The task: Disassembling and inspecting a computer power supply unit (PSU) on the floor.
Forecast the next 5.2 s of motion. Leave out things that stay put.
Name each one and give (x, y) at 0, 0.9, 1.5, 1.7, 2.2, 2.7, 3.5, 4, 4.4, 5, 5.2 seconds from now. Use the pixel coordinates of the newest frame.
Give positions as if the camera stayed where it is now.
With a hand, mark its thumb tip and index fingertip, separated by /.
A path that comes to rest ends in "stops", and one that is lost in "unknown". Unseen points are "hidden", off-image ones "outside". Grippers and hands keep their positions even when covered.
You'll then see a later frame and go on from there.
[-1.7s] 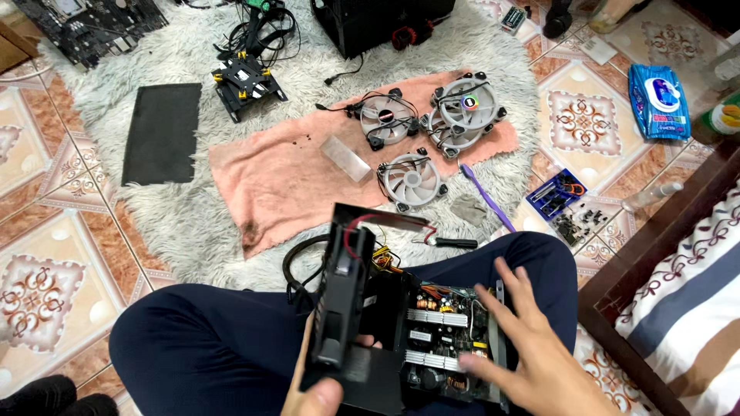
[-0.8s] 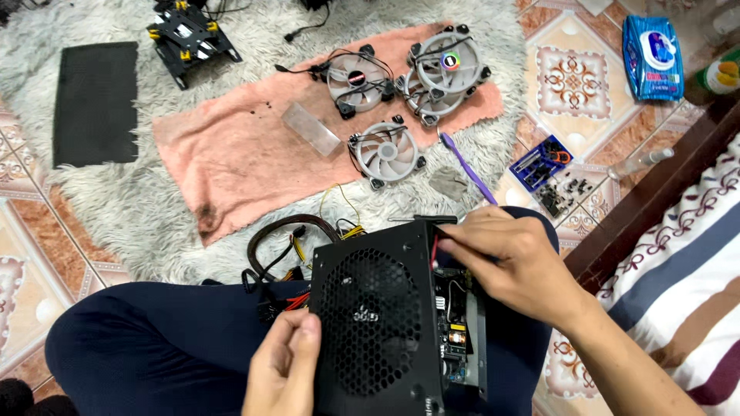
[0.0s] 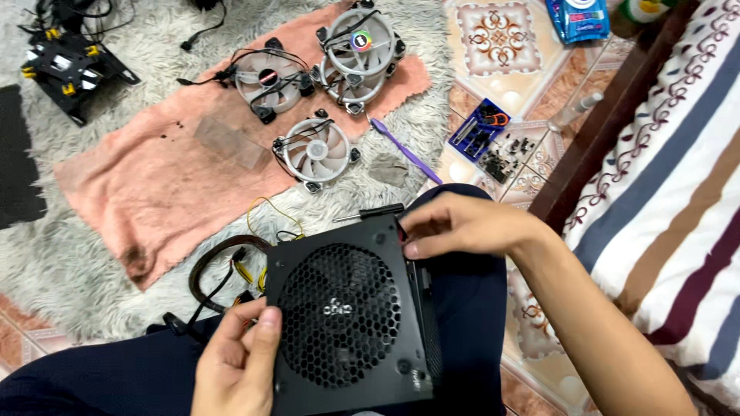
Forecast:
black power supply cover with fan and label: (347, 314) (341, 317) (333, 319) (329, 319) (334, 319) (341, 314) (341, 331) (354, 332) (358, 330) (337, 352) (346, 372)
power supply body with circuit board and cables: (425, 318) (419, 318) (412, 330) (412, 331) (413, 332) (416, 327) (420, 347) (430, 351) (428, 344) (352, 271) (358, 291)
left hand: (272, 315)/(274, 308) (281, 314)/(296, 299) (272, 313)/(291, 299) (269, 313)/(283, 300) (275, 312)/(291, 299) (279, 310)/(292, 300) (283, 317)/(290, 312) (297, 318)/(299, 315) (306, 307)/(335, 302) outside/(328, 342) (350, 414)/(254, 304)
right hand: (408, 258)/(388, 255) (428, 246)/(405, 246) (394, 246)/(386, 239) (383, 248)/(378, 233) (393, 251)/(386, 240) (396, 244)/(374, 254) (404, 262)/(385, 257) (411, 266)/(392, 251) (416, 272)/(399, 254) (377, 386)/(401, 300) (409, 365)/(399, 326)

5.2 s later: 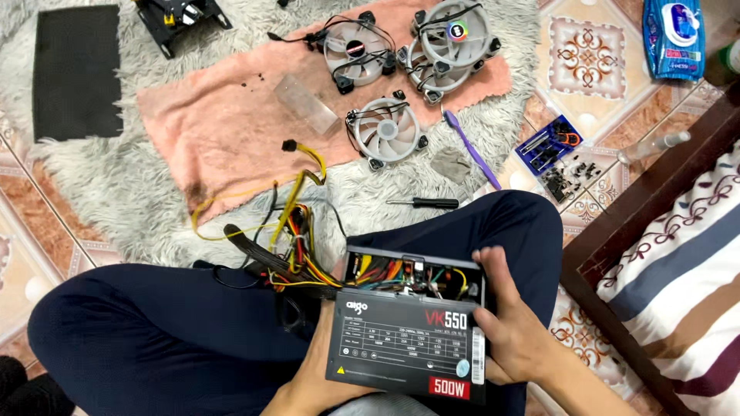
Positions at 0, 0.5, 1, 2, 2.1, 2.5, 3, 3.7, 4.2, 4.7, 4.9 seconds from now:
black power supply cover with fan and label: (407, 344) (395, 329) (392, 338) (389, 344) (388, 347) (379, 357) (383, 376) (370, 380) (370, 383) (376, 397) (383, 396)
power supply body with circuit board and cables: (414, 274) (407, 263) (429, 277) (429, 282) (426, 286) (410, 290) (412, 306) (392, 305) (390, 309) (406, 320) (412, 322)
left hand: (405, 385)/(328, 261) (343, 395)/(323, 380) (403, 286)/(399, 283) (403, 285)/(396, 282) (398, 288)/(391, 288) (382, 302)/(387, 302) (386, 322)/(386, 320) (360, 324)/(378, 309) (365, 318)/(371, 311) (390, 325)/(370, 330) (395, 330)/(374, 334)
right hand: (462, 354)/(474, 312) (449, 349)/(450, 280) (443, 361)/(447, 296) (477, 332)/(451, 308) (474, 324)/(452, 304) (447, 307)/(434, 293) (425, 334)/(407, 323) (405, 327)/(393, 322) (409, 334)/(393, 316) (405, 349)/(401, 331) (408, 352)/(402, 333)

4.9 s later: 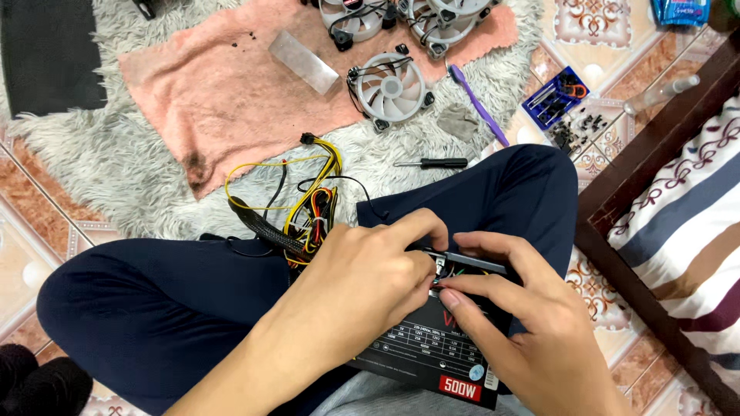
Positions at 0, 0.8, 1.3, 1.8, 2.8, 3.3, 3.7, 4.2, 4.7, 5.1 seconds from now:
left hand: (434, 278)/(411, 284) (430, 277)/(417, 279) (434, 278)/(420, 274) (437, 271)/(420, 274) (437, 270)/(417, 276) (435, 274)/(416, 279) (437, 274)/(419, 279) (437, 270)/(424, 275) (426, 272)/(423, 270) (432, 290)/(433, 274)

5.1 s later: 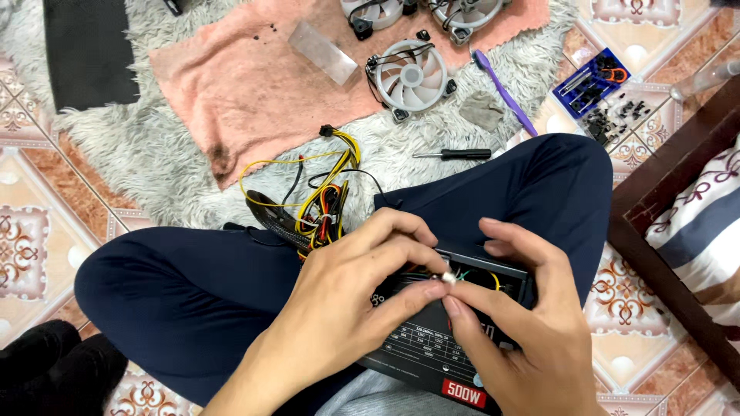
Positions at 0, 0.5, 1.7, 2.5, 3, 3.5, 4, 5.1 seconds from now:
black power supply cover with fan and label: (428, 347) (430, 345) (423, 341) (423, 369) (432, 355) (438, 346) (455, 357) (448, 367)
power supply body with circuit board and cables: (465, 270) (453, 263) (429, 260) (420, 261) (416, 251) (406, 246) (427, 261) (422, 264)
left hand: (441, 286)/(444, 269) (427, 274)/(435, 276) (401, 274)/(400, 271) (409, 316)/(385, 325) (414, 281)/(407, 300) (410, 271)/(396, 295) (433, 305)/(419, 305) (420, 298)/(425, 282)
right hand: (455, 299)/(447, 281) (455, 290)/(457, 271) (479, 260)/(475, 254) (485, 283)/(473, 275) (453, 286)/(440, 276) (443, 260)/(449, 250) (484, 278)/(467, 269) (442, 300)/(449, 296)

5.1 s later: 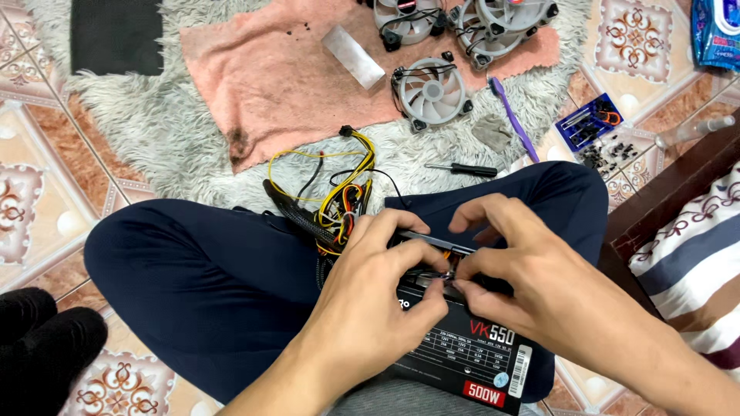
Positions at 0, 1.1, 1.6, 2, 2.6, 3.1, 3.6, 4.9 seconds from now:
black power supply cover with fan and label: (460, 354) (444, 351) (445, 344) (440, 339) (442, 342) (443, 344) (450, 346) (457, 349)
power supply body with circuit board and cables: (442, 257) (461, 271) (455, 269) (460, 262) (460, 269) (462, 269) (470, 274) (465, 269)
left hand: (441, 285)/(446, 272) (434, 284)/(428, 281) (429, 283)/(433, 261) (446, 287)/(437, 263) (435, 273)/(441, 267) (439, 277)/(437, 278) (424, 272)/(430, 276) (407, 296)/(430, 273)
right hand: (457, 292)/(462, 290) (465, 305)/(459, 302) (468, 295)/(462, 312) (457, 278)/(456, 281) (460, 283)/(462, 295) (461, 288)/(463, 318) (497, 292)/(479, 304) (470, 298)/(463, 296)

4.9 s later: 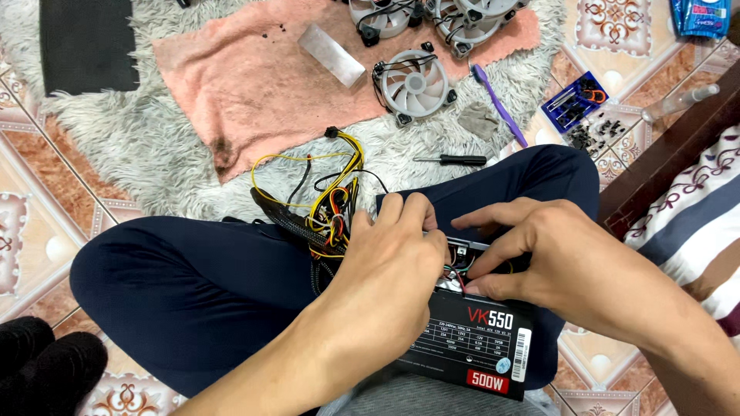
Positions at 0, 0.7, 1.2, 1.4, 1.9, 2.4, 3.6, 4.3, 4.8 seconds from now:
black power supply cover with fan and label: (460, 340) (460, 339) (453, 330) (453, 331) (449, 328) (454, 333) (447, 303) (450, 307) (449, 317)
power supply body with circuit board and cables: (462, 259) (456, 254) (456, 252) (465, 254) (470, 254) (464, 262) (456, 233) (473, 232) (480, 241)
left hand: (406, 291)/(428, 266) (439, 265)/(452, 264) (442, 251)/(444, 241) (447, 255)/(446, 244) (436, 250)/(444, 247) (451, 244)/(440, 253) (452, 223)/(427, 232) (442, 229)/(432, 237) (442, 245)/(436, 250)
right hand: (470, 288)/(463, 286) (461, 283)/(450, 272) (461, 265)/(466, 257) (461, 269)/(490, 250) (467, 259)/(486, 267) (481, 276)/(466, 268) (466, 236)/(466, 229) (469, 240)/(472, 243) (473, 253)/(467, 252)

